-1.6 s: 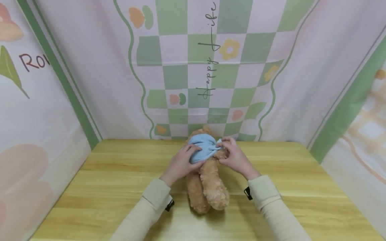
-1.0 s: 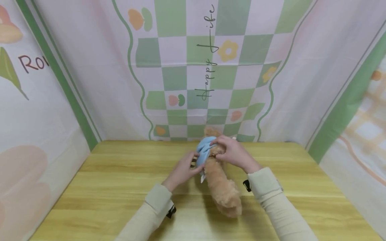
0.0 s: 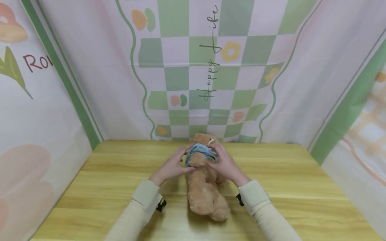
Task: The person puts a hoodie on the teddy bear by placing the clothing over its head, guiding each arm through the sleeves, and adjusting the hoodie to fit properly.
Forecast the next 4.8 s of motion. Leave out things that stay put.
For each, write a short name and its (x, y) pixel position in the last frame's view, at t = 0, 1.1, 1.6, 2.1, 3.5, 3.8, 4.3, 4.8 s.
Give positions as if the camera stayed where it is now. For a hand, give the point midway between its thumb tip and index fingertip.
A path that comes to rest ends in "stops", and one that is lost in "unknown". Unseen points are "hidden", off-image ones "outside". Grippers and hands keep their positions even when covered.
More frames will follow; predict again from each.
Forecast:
light blue toy hoodie: (201, 151) (199, 152) (201, 152) (200, 155) stops
left hand: (203, 157) (193, 161) (204, 166) (204, 166) (200, 168) (196, 168) (200, 166) (212, 163)
right hand: (215, 155) (226, 162) (219, 161) (216, 166) (221, 166) (220, 167) (217, 158) (217, 164)

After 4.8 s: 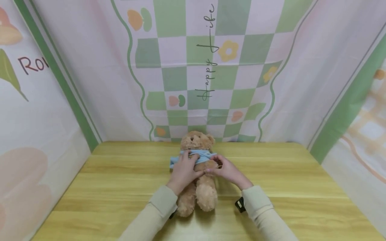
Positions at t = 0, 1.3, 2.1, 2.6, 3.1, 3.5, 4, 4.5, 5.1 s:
left hand: (211, 164) (213, 165) (207, 161) (207, 163) (202, 164) (200, 166) (199, 172) (195, 165) (199, 164)
right hand: (216, 164) (219, 167) (220, 171) (219, 170) (208, 166) (206, 164) (205, 164) (204, 162) (209, 162)

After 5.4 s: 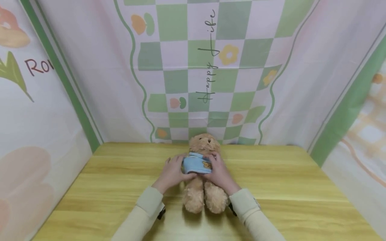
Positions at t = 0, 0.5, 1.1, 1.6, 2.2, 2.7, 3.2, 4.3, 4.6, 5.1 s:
left hand: (198, 162) (190, 160) (187, 159) (189, 162) (191, 165) (192, 163) (188, 161) (184, 159) (189, 158) (183, 159)
right hand: (209, 165) (206, 166) (201, 166) (202, 167) (204, 167) (204, 167) (203, 168) stops

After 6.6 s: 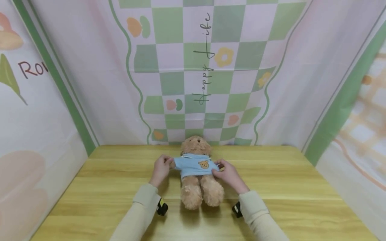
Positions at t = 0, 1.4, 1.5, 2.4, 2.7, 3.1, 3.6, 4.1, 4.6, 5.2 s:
left hand: (179, 159) (216, 167) (216, 167) (216, 172) (216, 172) (216, 169) stops

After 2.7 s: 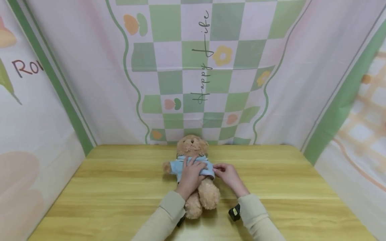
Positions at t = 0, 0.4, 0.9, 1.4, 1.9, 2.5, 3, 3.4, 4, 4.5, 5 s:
left hand: (215, 172) (215, 169) (211, 167) (212, 168) (214, 168) (212, 168) (215, 169) (214, 170) (212, 170) (210, 164) (208, 166)
right hand: (221, 169) (221, 167) (219, 168) (221, 169) (217, 167) (214, 166) (220, 166) (219, 169) (224, 165) (220, 160) (226, 160)

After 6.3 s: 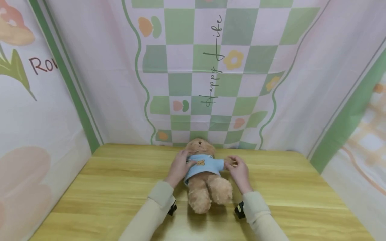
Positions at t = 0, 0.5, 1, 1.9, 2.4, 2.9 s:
left hand: (204, 158) (207, 170) (205, 171) (191, 167) (190, 165) unknown
right hand: (233, 160) (222, 171) (229, 159) (227, 166) (228, 166) unknown

